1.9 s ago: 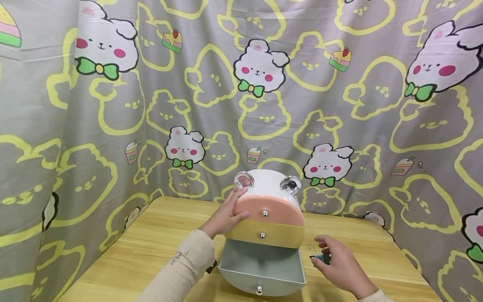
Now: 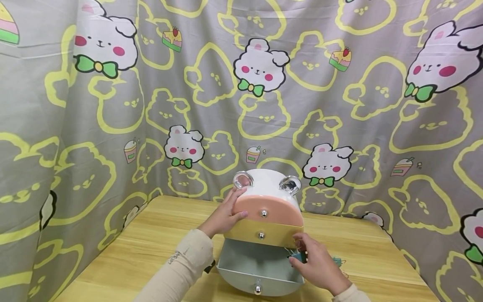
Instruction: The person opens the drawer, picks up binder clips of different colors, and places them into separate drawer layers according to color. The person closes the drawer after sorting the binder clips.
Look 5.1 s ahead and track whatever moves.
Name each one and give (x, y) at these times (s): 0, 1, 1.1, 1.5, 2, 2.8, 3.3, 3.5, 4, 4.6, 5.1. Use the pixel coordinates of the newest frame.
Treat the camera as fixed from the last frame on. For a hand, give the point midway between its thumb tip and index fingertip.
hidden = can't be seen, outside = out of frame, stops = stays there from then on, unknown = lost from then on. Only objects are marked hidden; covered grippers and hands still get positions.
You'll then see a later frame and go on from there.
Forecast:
teal binder clip: (299, 257) (292, 257) (291, 257) (265, 269) stops
teal binder clip: (337, 262) (337, 262) (337, 262) (337, 262) (337, 262) (337, 262) (337, 262) (332, 263) (330, 265) stops
right hand: (290, 251) (285, 252) (284, 251) (287, 251) (302, 251) (324, 252) (328, 259) (329, 265) (330, 270) (333, 271) (334, 269)

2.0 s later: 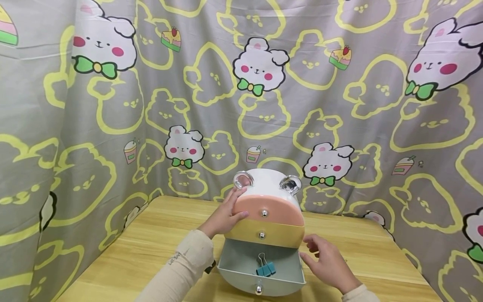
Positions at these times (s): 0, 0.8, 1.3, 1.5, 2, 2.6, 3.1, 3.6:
teal binder clip: (336, 262) (336, 262) (336, 262) (333, 263) (331, 265) (328, 267) stops
right hand: (303, 251) (325, 252) (329, 259) (329, 265) (331, 270) (334, 270) (335, 268) (335, 267)

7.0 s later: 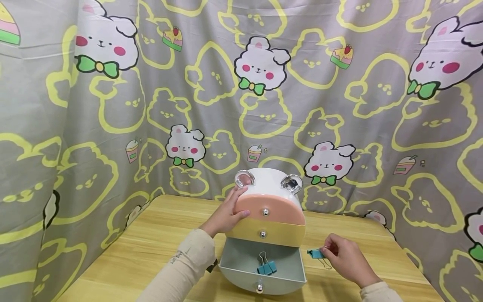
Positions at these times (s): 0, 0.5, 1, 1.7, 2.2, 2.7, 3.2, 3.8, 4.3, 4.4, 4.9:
teal binder clip: (316, 253) (314, 253) (310, 253) (305, 253) (298, 253) (293, 256) (290, 258) (289, 263) stops
right hand: (326, 253) (323, 251) (319, 251) (313, 249) (306, 250) (300, 254) (298, 256) (294, 257) (293, 257) (293, 257) (289, 256)

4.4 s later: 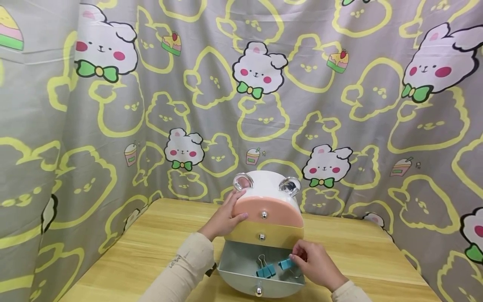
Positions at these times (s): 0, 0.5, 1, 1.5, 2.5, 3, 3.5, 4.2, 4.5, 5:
teal binder clip: (287, 264) (284, 265) (282, 266) (265, 262) (265, 262) (265, 262) (265, 262) (265, 262) (265, 262) hidden
gray-green drawer with silver knob: (260, 273) (260, 273) (260, 273) (260, 273) (260, 273) (260, 273) (261, 273) (262, 267) (261, 264) (261, 259)
left hand: (247, 204) (247, 204) (247, 204) (244, 203) (222, 247) (224, 253) (226, 252) (228, 247) (228, 246) (232, 245)
right hand: (292, 259) (288, 257) (284, 258) (289, 255) (309, 253) (303, 260) (302, 261) (300, 255) (298, 252) (296, 249)

